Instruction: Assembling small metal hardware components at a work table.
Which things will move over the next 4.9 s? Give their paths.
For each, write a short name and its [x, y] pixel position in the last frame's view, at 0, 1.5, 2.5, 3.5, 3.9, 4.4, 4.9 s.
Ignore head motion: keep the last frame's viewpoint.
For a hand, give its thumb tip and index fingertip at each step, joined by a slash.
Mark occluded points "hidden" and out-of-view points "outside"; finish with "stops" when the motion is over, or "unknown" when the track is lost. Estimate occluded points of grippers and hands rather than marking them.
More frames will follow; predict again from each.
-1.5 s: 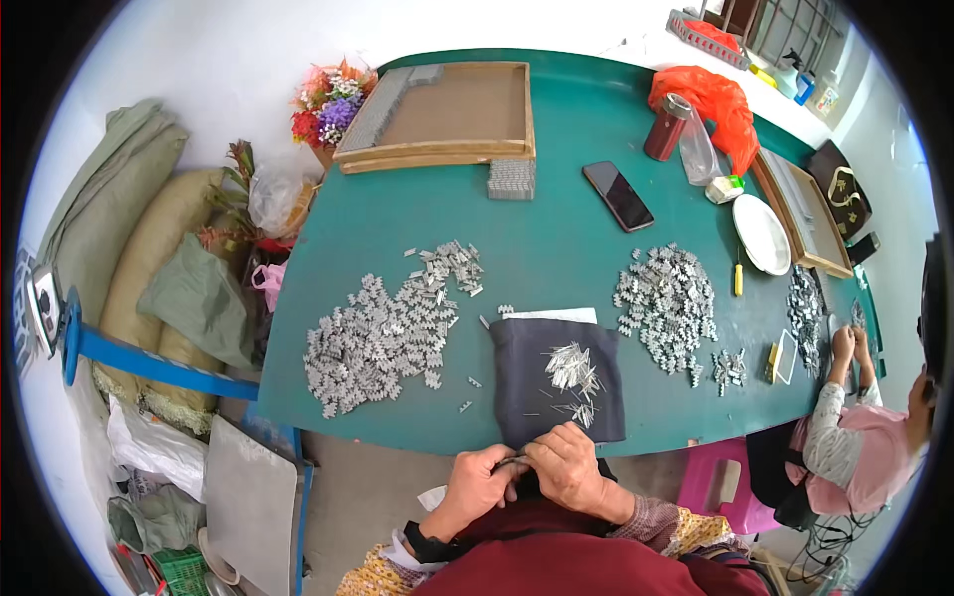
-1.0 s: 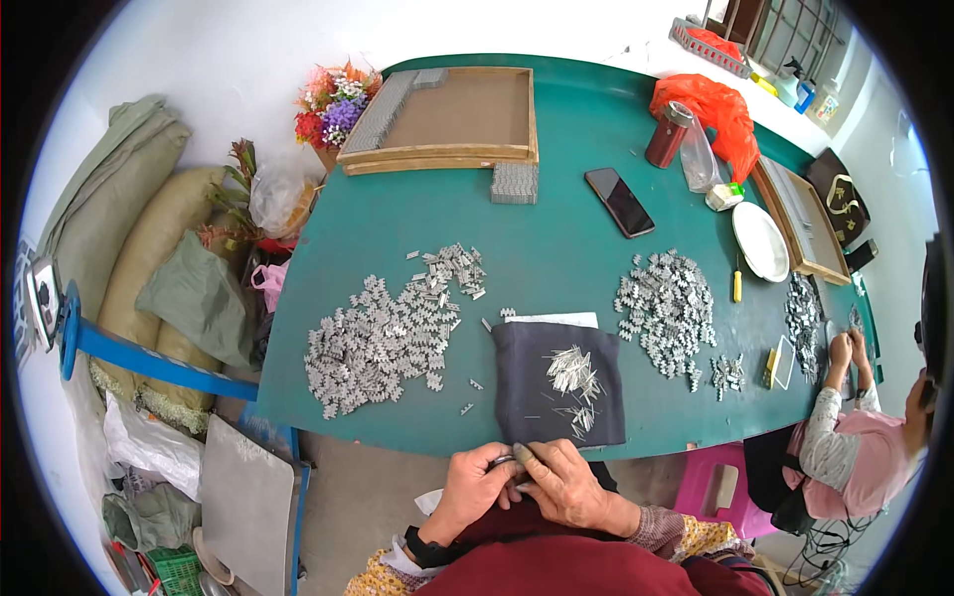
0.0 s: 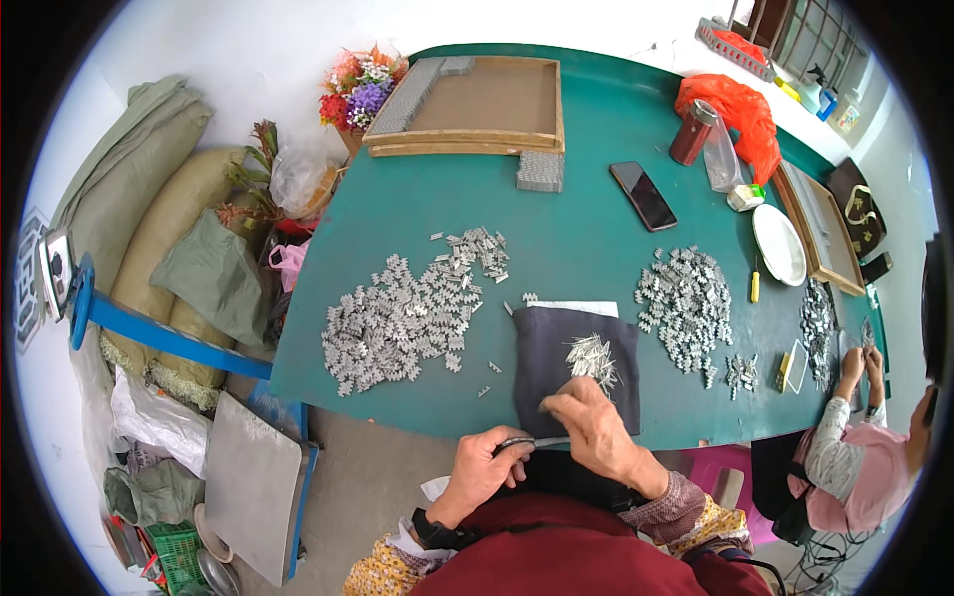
right hand: [564, 412]/[551, 402] [545, 458]/[527, 443] [573, 393]/[579, 386] [557, 442]/[539, 423] [546, 450]/[536, 434] [546, 457]/[534, 443] [542, 479]/[528, 459]

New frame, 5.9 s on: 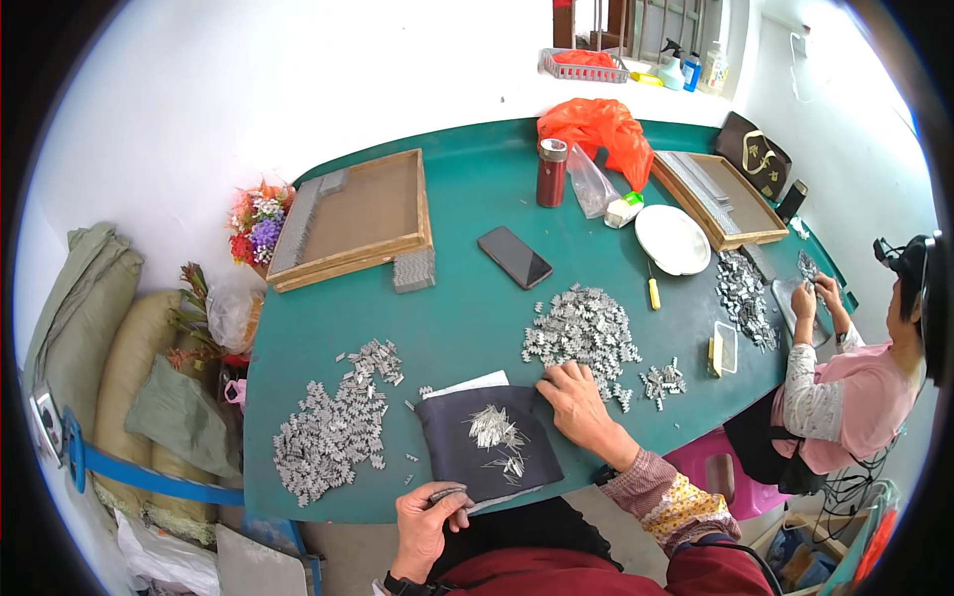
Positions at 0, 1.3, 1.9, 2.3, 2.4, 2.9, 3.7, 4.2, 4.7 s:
metal link watch band: [447, 492] [514, 476] [520, 479] [515, 475] [518, 475] [525, 480] [536, 485] [536, 483] [521, 478]
small metal link: hidden [587, 439] [573, 447] [556, 472] [548, 484] [549, 483] hidden hidden hidden
left hand: [460, 495]/[462, 490] [528, 482]/[529, 477] [536, 483]/[537, 478] [533, 480]/[534, 473] [532, 480]/[532, 470] [540, 486]/[538, 471] [545, 488]/[547, 488] [545, 486]/[549, 482] [533, 479]/[537, 476]
right hand: [556, 397]/[543, 389] [598, 443]/[604, 438] [571, 453]/[577, 440] [560, 475]/[562, 467] [557, 484]/[554, 477] [557, 487]/[561, 478] [564, 486]/[567, 482] [561, 484]/[564, 480] [574, 431]/[572, 421]

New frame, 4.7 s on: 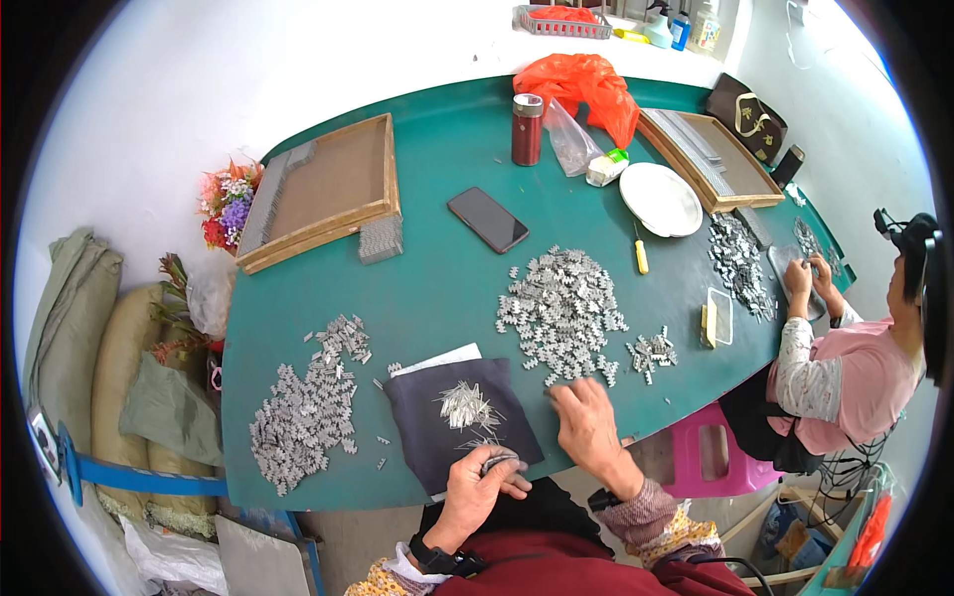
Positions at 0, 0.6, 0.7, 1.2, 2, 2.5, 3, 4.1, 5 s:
metal link watch band: [499, 459] [498, 460] [496, 458] [504, 463] [494, 457] [491, 456] [491, 456] [504, 461] [454, 471]
small metal link: hidden [563, 396] [551, 417] [532, 457] hidden hidden hidden hidden hidden
small metal link: hidden hidden hidden hidden hidden [545, 382] [540, 430] [530, 458] hidden
left hand: [512, 461]/[517, 457] [512, 462]/[515, 457] [514, 461]/[515, 457] [517, 465]/[517, 463] [507, 457]/[513, 457] [505, 457]/[511, 456] [505, 456]/[512, 453] [515, 463]/[521, 460] [470, 471]/[475, 468]
right hand: [556, 407]/[553, 396] [562, 403]/[563, 396] [557, 423]/[557, 413] [536, 463]/[536, 456] [552, 380]/[537, 367] [550, 387]/[549, 380] [549, 428]/[547, 424] [538, 459]/[537, 454] [529, 414]/[510, 407]

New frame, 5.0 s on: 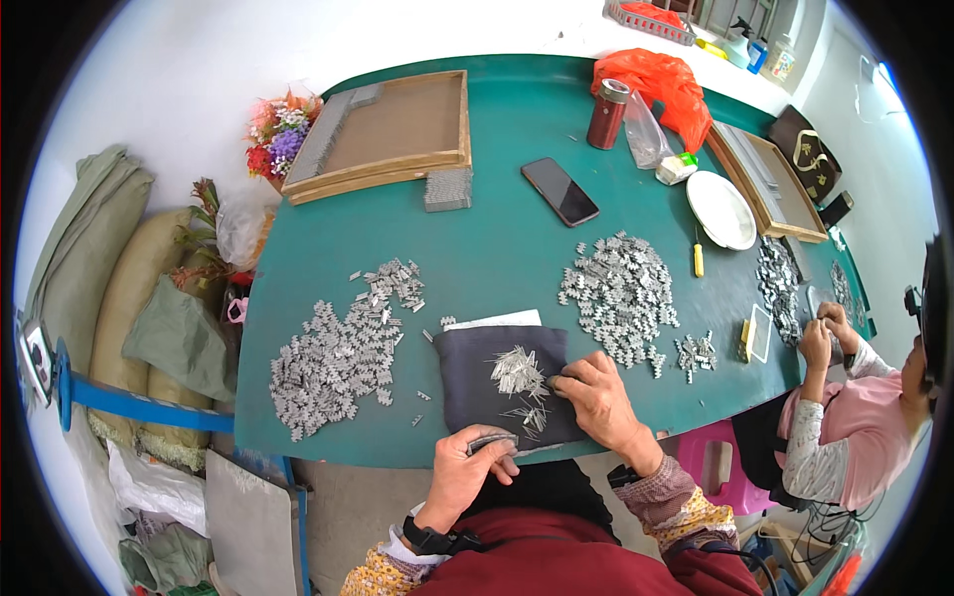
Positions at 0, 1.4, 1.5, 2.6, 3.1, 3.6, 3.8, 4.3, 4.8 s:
metal link watch band: [490, 440] [506, 442] [506, 443] [480, 444] [485, 444] [485, 444] [485, 445] [504, 454] [490, 444]
right hand: [573, 393]/[557, 382] [536, 438]/[532, 429] [536, 441]/[529, 430] [516, 417]/[522, 410] [501, 429]/[505, 428] [503, 431]/[505, 428] [503, 438]/[503, 429] [534, 467]/[514, 435] [529, 414]/[519, 403]

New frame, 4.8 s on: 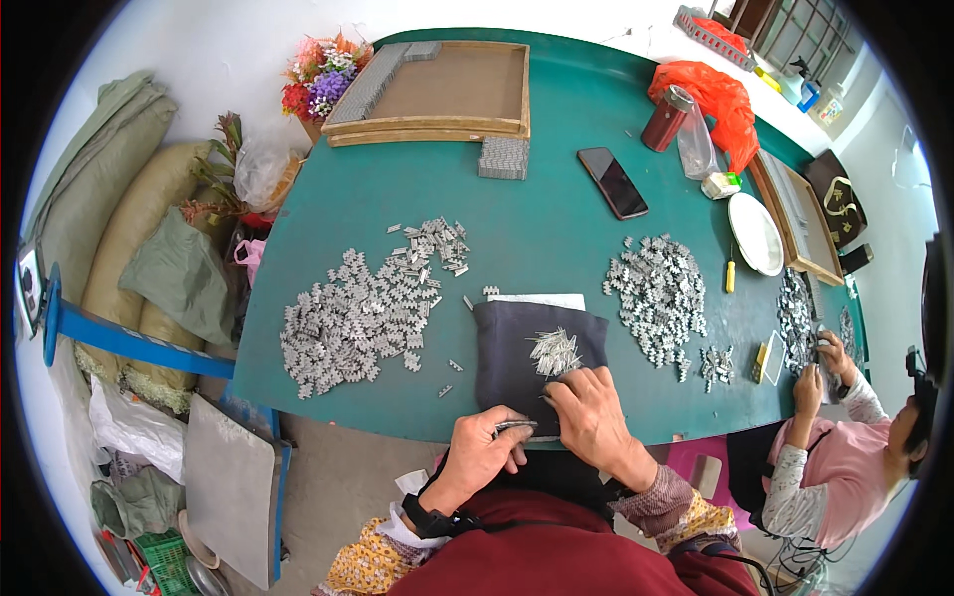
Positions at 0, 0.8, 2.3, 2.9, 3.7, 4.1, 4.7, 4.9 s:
right hand: [559, 399]/[553, 387] [549, 394]/[550, 391] [528, 411]/[528, 405] [527, 418]/[527, 407] [549, 442]/[528, 419] [552, 448]/[534, 424] [549, 446]/[531, 423] [547, 448]/[524, 427]

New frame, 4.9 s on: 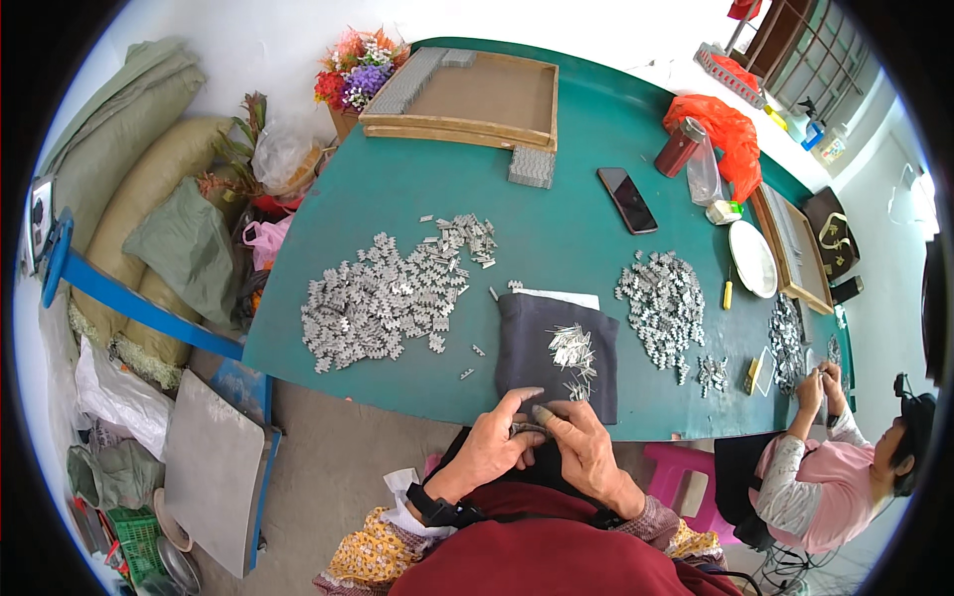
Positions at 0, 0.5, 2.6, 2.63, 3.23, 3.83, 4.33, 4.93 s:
metal link watch band: [528, 426] [527, 423] [515, 418] [515, 419] [511, 423] [526, 431] [527, 434] [546, 417]
small metal link: hidden hidden hidden hidden hidden [695, 396] [692, 402] [657, 394]
left hand: [538, 434]/[540, 392] [536, 430]/[541, 391] [521, 437]/[532, 403] [521, 438]/[532, 403] [520, 438]/[524, 422] [536, 444]/[536, 438] [538, 448]/[540, 443] [559, 428]/[557, 424]
right hand: [557, 436]/[539, 413] [556, 428]/[534, 405] [551, 424]/[549, 393] [551, 424]/[548, 394] [553, 422]/[549, 403] [694, 400]/[698, 400] [684, 405]/[691, 405] [651, 401]/[659, 393]

